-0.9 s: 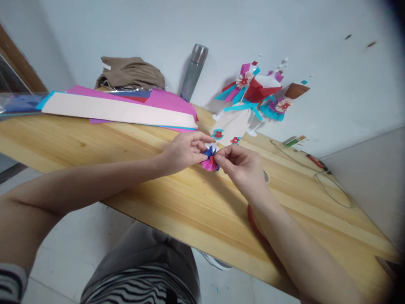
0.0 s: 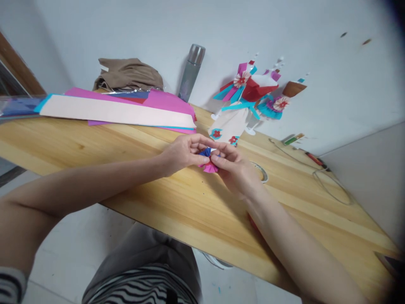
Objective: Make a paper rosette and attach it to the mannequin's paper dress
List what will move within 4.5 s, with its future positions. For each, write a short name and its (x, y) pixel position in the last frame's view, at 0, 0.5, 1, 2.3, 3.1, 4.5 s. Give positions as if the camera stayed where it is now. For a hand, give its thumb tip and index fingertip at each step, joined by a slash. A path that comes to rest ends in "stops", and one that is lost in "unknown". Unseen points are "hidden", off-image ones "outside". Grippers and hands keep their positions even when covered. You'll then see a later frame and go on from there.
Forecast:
left hand: (212, 165)/(215, 148) (213, 159)/(215, 148) (211, 162)/(208, 159) (208, 164)/(205, 162) (211, 160)/(208, 160) (213, 163)/(208, 160)
right hand: (210, 155)/(210, 146) (209, 157)/(211, 148) (211, 155)/(215, 152) (205, 156)/(211, 164) (209, 153)/(214, 159) (210, 153)/(216, 159)

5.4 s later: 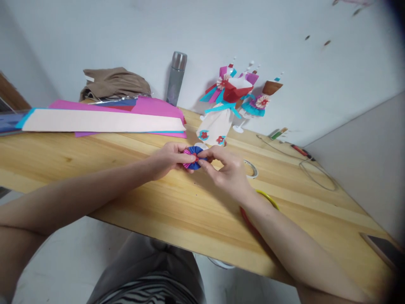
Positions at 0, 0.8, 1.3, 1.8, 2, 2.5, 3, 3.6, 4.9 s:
pink and blue pleated paper rosette: (193, 158) (198, 156) (198, 158) (197, 157) (195, 158) (194, 158) (193, 156) (198, 154) (254, 117)
small red paper flower: (196, 158) (198, 157) (199, 157) (198, 157) (198, 158) (197, 158) (195, 158) (198, 155) (256, 117)
left hand: (199, 161)/(197, 161) (200, 156)/(192, 147) (197, 159)/(190, 151) (198, 162)/(193, 153) (198, 160)/(193, 151) (198, 160)/(193, 151) (191, 147)/(193, 145) (195, 159)/(200, 141) (202, 95)/(195, 105)
right hand: (201, 160)/(198, 162) (204, 159)/(203, 163) (201, 159)/(202, 163) (197, 159)/(202, 161) (197, 159)/(200, 162) (194, 160)/(199, 161) (199, 158)/(201, 160) (205, 154)/(204, 155) (260, 118)/(262, 120)

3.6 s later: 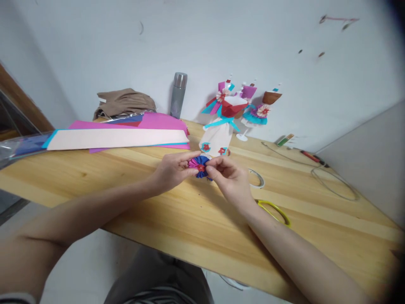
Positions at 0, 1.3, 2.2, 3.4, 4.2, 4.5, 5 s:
pink and blue pleated paper rosette: (201, 167) (252, 131) (256, 128) (262, 133) (249, 121) (244, 119) (229, 119)
small red paper flower: (201, 168) (254, 131) (258, 129) (262, 134) (250, 122) (245, 120) (229, 121)
left hand: (198, 171)/(202, 154) (201, 114)/(196, 122) (231, 116)/(231, 113) (225, 113)/(224, 115) (220, 117)/(217, 122) (222, 117)/(220, 121) (226, 115)/(223, 116)
right hand: (207, 168)/(206, 168) (257, 133)/(259, 134) (264, 129)/(262, 131) (265, 130)/(268, 126) (255, 118)/(252, 118) (250, 114)/(247, 116) (233, 117)/(235, 117)

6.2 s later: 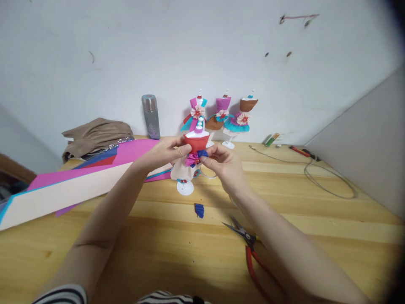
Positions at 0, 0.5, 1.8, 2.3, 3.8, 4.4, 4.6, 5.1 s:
pink and blue pleated paper rosette: (197, 158) (205, 163) (197, 168) (194, 163) stops
small red paper flower: hidden (205, 166) hidden hidden hidden (195, 162) stops
left hand: (195, 148)/(190, 154) (195, 148)/(186, 154) (193, 160)/(197, 150) (192, 166)/(198, 152) (193, 160)/(197, 151) stops
right hand: (199, 158)/(204, 159) (207, 166)/(212, 166) (203, 164)/(192, 156) (202, 157)/(204, 162) (197, 170)/(196, 176) (195, 182)/(185, 175) (200, 183)/(192, 181) (210, 168)/(213, 172)

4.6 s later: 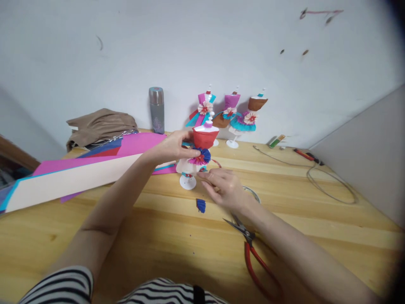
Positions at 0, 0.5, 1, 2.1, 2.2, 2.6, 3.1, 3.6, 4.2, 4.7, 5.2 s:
left hand: (201, 155)/(205, 143) (200, 155)/(205, 145) (202, 155)/(207, 144) (201, 154)/(206, 146) (200, 154)/(205, 146) (201, 154)/(206, 145) (201, 155)/(204, 149) stops
right hand: (205, 178)/(196, 175) (213, 165)/(216, 169) (214, 171)/(215, 174) (202, 158)/(203, 167) (201, 158)/(203, 167) (201, 157)/(204, 164) (200, 155)/(211, 157) (196, 156)/(200, 143) (195, 156)/(198, 146) (193, 158)/(198, 145) (198, 158)/(199, 146)

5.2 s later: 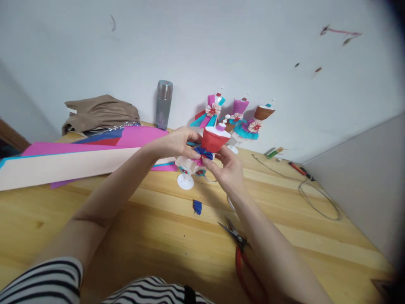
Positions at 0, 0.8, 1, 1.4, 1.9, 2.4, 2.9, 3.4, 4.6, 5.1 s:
pink and blue pleated paper rosette: (202, 155) (202, 153) (203, 154) (201, 155) (197, 155) (197, 155) (198, 156) (197, 158) (197, 155) (194, 156)
left hand: (200, 159)/(209, 153) (201, 157)/(207, 149) (202, 158)/(212, 143) (203, 164)/(213, 145) (204, 161)/(203, 145) (204, 161)/(203, 145) (206, 164)/(204, 148) (205, 162)/(205, 149) (204, 161)/(204, 151) (204, 161)/(205, 154)
right hand: (203, 159)/(205, 147) (201, 159)/(205, 146) (209, 158)/(212, 146) (204, 157)/(204, 147) (208, 158)/(209, 151) (209, 158)/(210, 162) (208, 158)/(209, 163) (209, 158)/(211, 164) (205, 158)/(199, 153) (202, 154)/(197, 160)

